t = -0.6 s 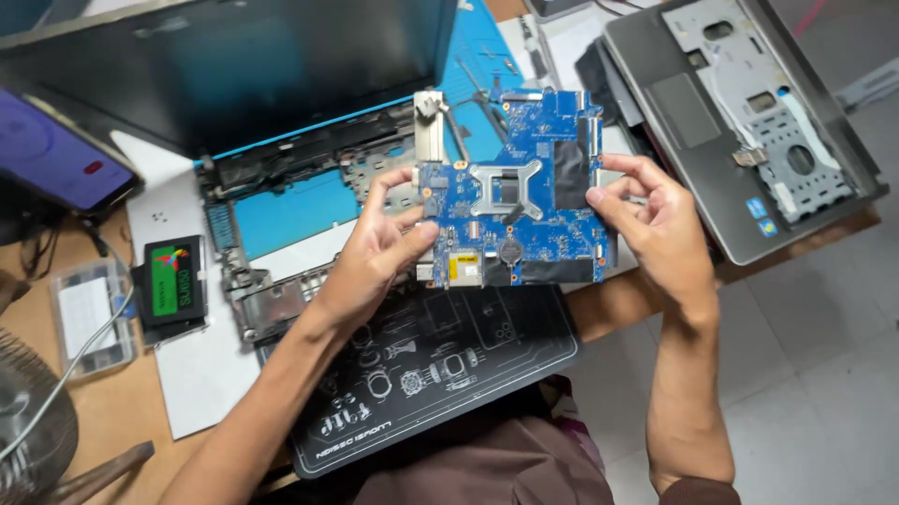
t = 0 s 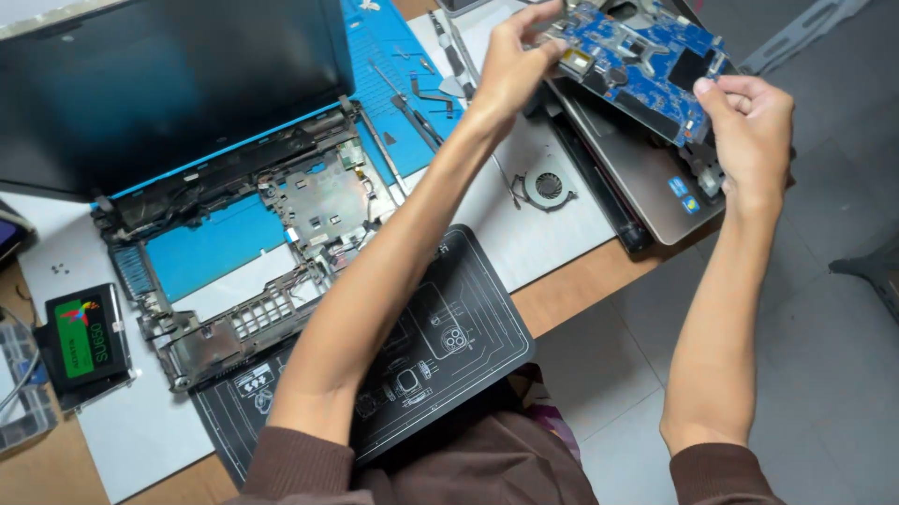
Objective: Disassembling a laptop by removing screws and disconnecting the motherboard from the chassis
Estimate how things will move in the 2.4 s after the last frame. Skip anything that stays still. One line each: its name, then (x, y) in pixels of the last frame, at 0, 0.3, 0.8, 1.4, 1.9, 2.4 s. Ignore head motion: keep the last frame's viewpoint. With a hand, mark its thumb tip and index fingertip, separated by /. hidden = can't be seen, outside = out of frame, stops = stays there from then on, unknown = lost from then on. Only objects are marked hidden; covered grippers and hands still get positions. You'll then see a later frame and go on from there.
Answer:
blue laptop motherboard: (639, 67) (624, 60) (620, 67) (631, 62) (660, 40) (663, 34)
small USB port board with white ribbon cable: (709, 178) (716, 166) (727, 145) (741, 118) (766, 130) (782, 157)
left hand: (564, 45)/(565, 1) (547, 34)/outside (536, 36)/outside (571, 80)/(554, 70) (616, 42)/(573, 29) (640, 16)/(591, 1)
right hand: (703, 80)/(710, 82) (703, 83)/(690, 92) (676, 142)/(694, 121) (666, 147)/(686, 132) (670, 160)/(693, 142) (717, 178)/(739, 164)

